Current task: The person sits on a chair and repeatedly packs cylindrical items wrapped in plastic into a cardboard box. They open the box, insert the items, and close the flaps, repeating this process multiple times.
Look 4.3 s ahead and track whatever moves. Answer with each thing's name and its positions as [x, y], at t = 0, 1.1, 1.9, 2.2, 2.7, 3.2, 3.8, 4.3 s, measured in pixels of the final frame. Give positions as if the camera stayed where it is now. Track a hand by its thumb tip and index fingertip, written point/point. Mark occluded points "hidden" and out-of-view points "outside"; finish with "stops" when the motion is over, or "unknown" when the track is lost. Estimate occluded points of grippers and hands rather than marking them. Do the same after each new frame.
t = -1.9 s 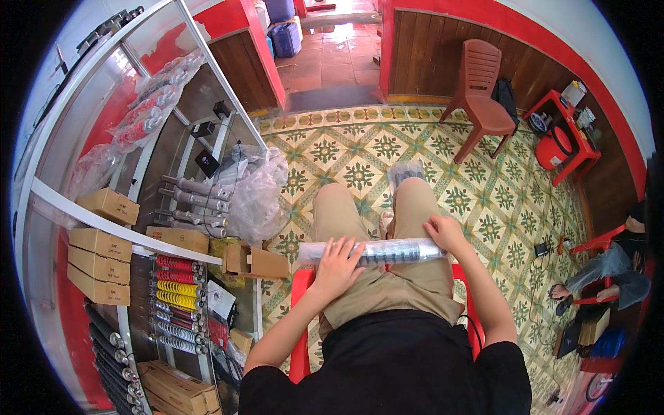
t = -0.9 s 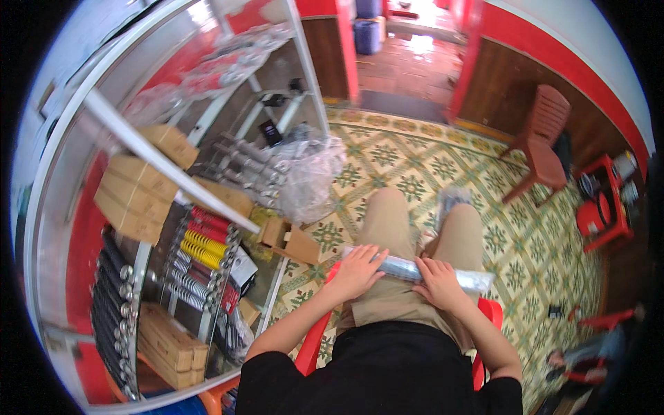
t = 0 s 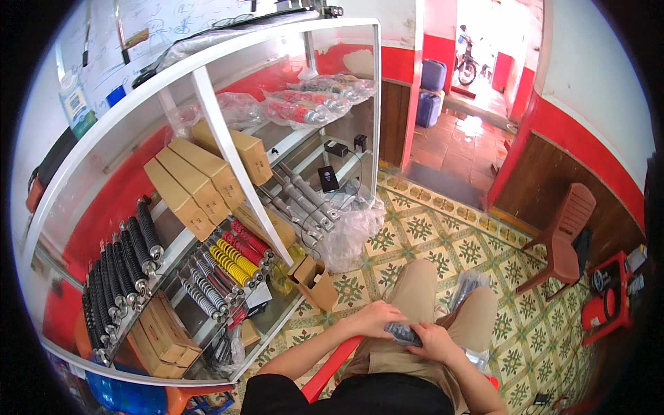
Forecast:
long brown cardboard box: [316, 285] [316, 285] [316, 285] [316, 285] [316, 285] [318, 282] [326, 289] [356, 277]
left hand: [391, 336]/[406, 321] [401, 334]/[416, 321] [397, 340]/[416, 324] [405, 331]/[418, 324] [366, 305]/[362, 295] [305, 280]/[307, 289] [322, 299]/[324, 303] [342, 270]/[344, 278]
right hand: [409, 349]/[414, 329] [414, 336]/[425, 324] [401, 349]/[408, 328] [401, 344]/[408, 324] [403, 347]/[407, 331] [408, 344]/[406, 331] [404, 342]/[402, 331] [398, 343]/[403, 328]

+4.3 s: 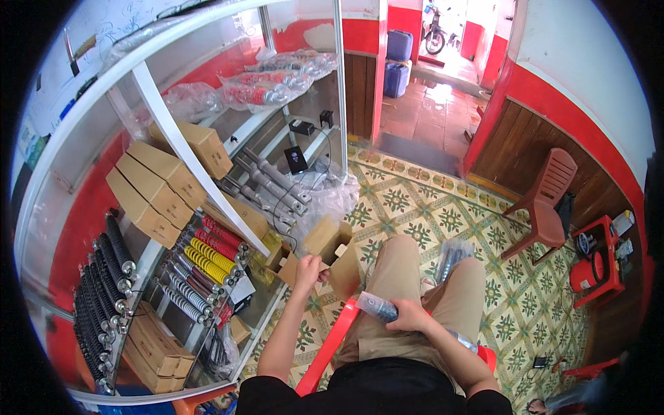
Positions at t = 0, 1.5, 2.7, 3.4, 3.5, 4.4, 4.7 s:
plastic-wrapped black shock absorber: [412, 321] [553, 327] [601, 246] hidden hidden [589, 260] [539, 238]
long brown cardboard box: [334, 261] [439, 260] [439, 343] [436, 324] [437, 324] [459, 330] [439, 315]
left hand: [318, 256]/[322, 264] [413, 225]/[423, 214] [435, 333]/[466, 274] [439, 298]/[476, 246] [442, 296]/[479, 245] [469, 276]/[491, 223] [435, 295]/[471, 250]
right hand: [387, 326]/[390, 309] [551, 339]/[570, 294] unknown

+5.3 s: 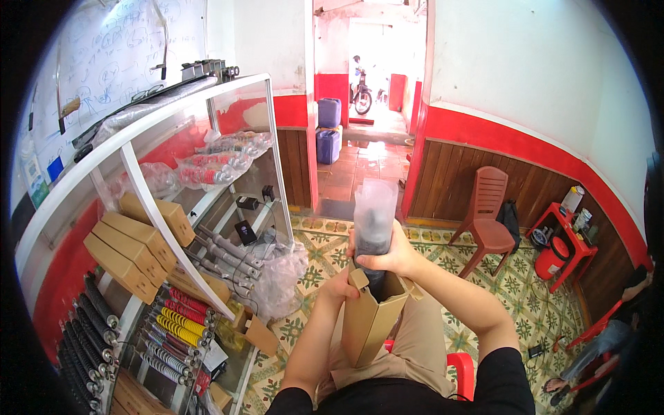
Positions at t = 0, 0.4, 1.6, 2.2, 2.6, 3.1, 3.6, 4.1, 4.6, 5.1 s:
plastic-wrapped black shock absorber: [372, 249] [356, 275] hidden hidden hidden hidden hidden hidden hidden hidden
long brown cardboard box: [370, 316] [366, 318] [369, 286] [399, 328] [402, 329] [403, 326] [404, 318] [398, 314] [389, 322] [389, 316]
plastic-wrapped black shock absorber: hidden hidden [416, 297] [416, 297] [416, 297] [413, 301] [418, 300] [425, 292] [469, 287] [470, 279]
left hand: [354, 294]/[376, 257] [342, 298]/[359, 261] [354, 297]/[360, 282] [394, 329]/[395, 332] [389, 322]/[390, 330] [384, 306]/[394, 323] [389, 298]/[400, 317] [388, 311]/[394, 327] [391, 322]/[394, 325] [400, 320]/[402, 316]
right hand: [359, 260]/[353, 226] [379, 246]/[369, 198] [479, 261]/[476, 259] [437, 325]/[435, 327] [411, 334]/[415, 335] [406, 336]/[412, 337] [406, 333]/[413, 334] [424, 339]/[425, 340] [461, 336]/[462, 335] [465, 343]/[468, 335]

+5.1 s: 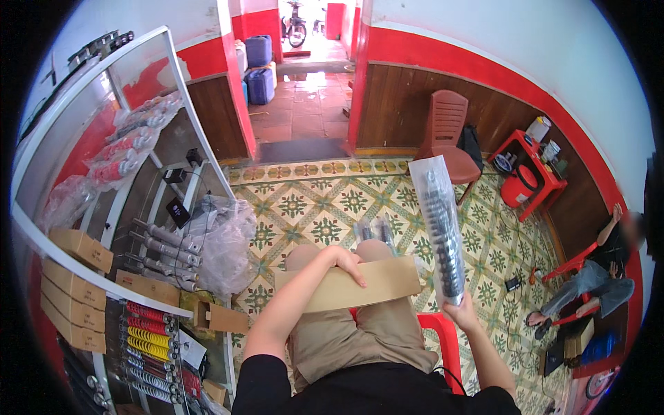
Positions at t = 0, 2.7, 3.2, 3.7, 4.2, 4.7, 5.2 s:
plastic-wrapped black shock absorber: [442, 233] [351, 331] [350, 329] [348, 328] [362, 328] [365, 329] [364, 322]
right hand: [444, 305]/[445, 295] [400, 342]/[396, 334] [403, 340]/[397, 331] [411, 329]/[404, 320] [410, 334]/[409, 313] [428, 300]/[430, 292] [430, 305]/[431, 281]

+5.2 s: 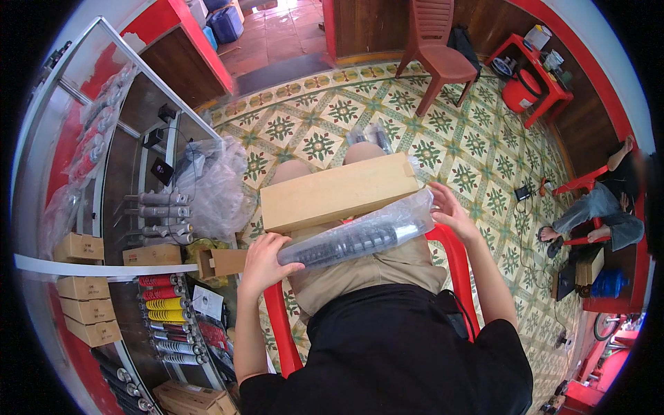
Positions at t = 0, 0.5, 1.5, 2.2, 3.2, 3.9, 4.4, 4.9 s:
left hand: [299, 262]/[291, 240] [290, 250]/[289, 245] [321, 263]/[318, 245] [304, 273]/[308, 264] [307, 265]/[312, 250] [322, 275]/[319, 253] [355, 265]/[356, 262] [296, 274]/[296, 271]
right hand: [432, 214]/[430, 186] [418, 212]/[416, 199] [367, 257]/[355, 244] [432, 241]/[425, 234] [425, 241]/[417, 238] [431, 248]/[426, 247] [434, 249]/[428, 246] [430, 243]/[424, 231]

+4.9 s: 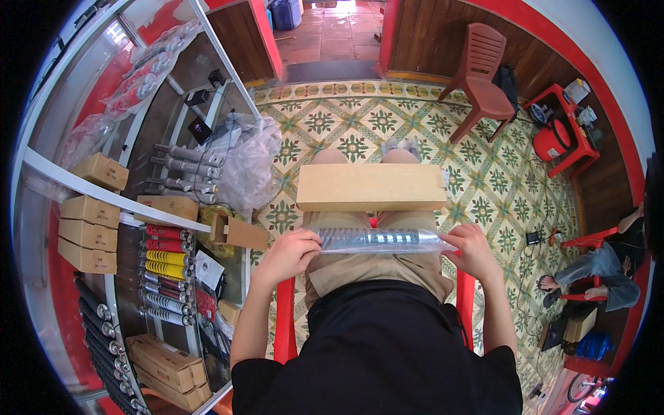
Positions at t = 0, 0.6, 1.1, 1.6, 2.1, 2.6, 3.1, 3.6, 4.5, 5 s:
left hand: [316, 253]/[317, 250] [312, 250]/[312, 248] [314, 241]/[313, 241] [318, 229]/[317, 230] [295, 212]/[289, 213] [349, 251]/[347, 223] [348, 250]/[345, 224] [345, 251]/[341, 224] [331, 249]/[329, 226] [330, 257]/[325, 235]
right hand: [447, 253]/[443, 240] [444, 250]/[442, 247] [448, 237]/[447, 242] [440, 227]/[441, 236] [438, 228]/[440, 237] [442, 221]/[441, 221] [455, 234]/[449, 233] [451, 232]/[453, 231] [382, 245]/[368, 225] [348, 254]/[344, 235]

